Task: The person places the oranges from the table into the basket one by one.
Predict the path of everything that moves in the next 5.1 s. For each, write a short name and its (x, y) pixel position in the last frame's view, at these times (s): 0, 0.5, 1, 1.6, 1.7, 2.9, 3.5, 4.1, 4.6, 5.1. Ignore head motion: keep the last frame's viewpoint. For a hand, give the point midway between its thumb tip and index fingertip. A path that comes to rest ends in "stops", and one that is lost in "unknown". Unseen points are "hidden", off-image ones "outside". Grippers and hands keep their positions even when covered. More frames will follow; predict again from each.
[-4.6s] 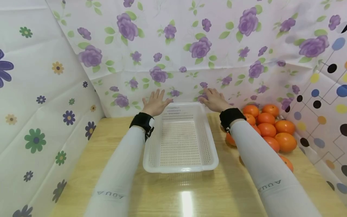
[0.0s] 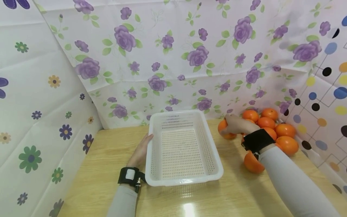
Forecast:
orange: (226, 128) (218, 120) (200, 120) (185, 119) (183, 119) (169, 126) (167, 130) (165, 130) (167, 131) (169, 131)
right hand: (234, 130) (258, 122) unknown

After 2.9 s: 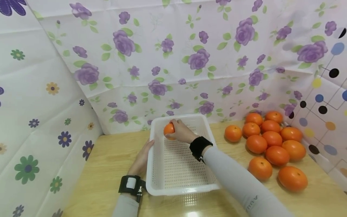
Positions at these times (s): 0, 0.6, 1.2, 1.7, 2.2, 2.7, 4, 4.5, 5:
right hand: (166, 128) (164, 133) (163, 133) (164, 133) (164, 132) (164, 130) (180, 104) (199, 99) (212, 102)

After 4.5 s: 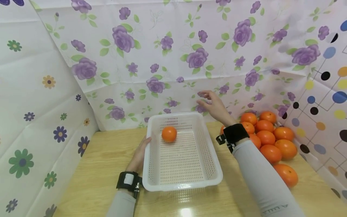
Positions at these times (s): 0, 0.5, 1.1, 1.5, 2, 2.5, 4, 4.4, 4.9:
orange: (228, 131) (228, 131) (228, 131) (228, 131) (228, 131) (228, 131) (227, 132) (225, 124) (213, 113)
right hand: (196, 97) (209, 100) (216, 108) (216, 114) (216, 119) (216, 122) (218, 129) (214, 121) (204, 111)

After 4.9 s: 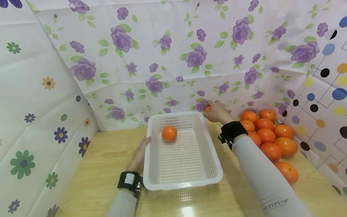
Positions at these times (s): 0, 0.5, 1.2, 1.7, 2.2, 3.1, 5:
orange: (212, 112) (197, 114) (185, 121) (185, 125) (185, 127) (184, 130) (183, 130)
right hand: (203, 110) (189, 112) (177, 119) (177, 124) (178, 126) (176, 129) (174, 111)

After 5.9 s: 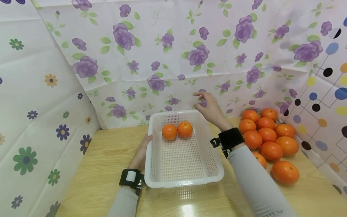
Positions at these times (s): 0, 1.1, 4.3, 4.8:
right hand: (192, 100) (221, 109) unknown

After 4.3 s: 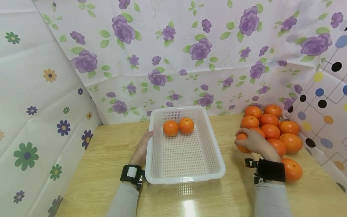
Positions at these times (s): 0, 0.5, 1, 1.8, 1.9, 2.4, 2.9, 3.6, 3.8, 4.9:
orange: hidden hidden (225, 121) (189, 119) (186, 119) (175, 127) (171, 133) (171, 141) (170, 142) (167, 141)

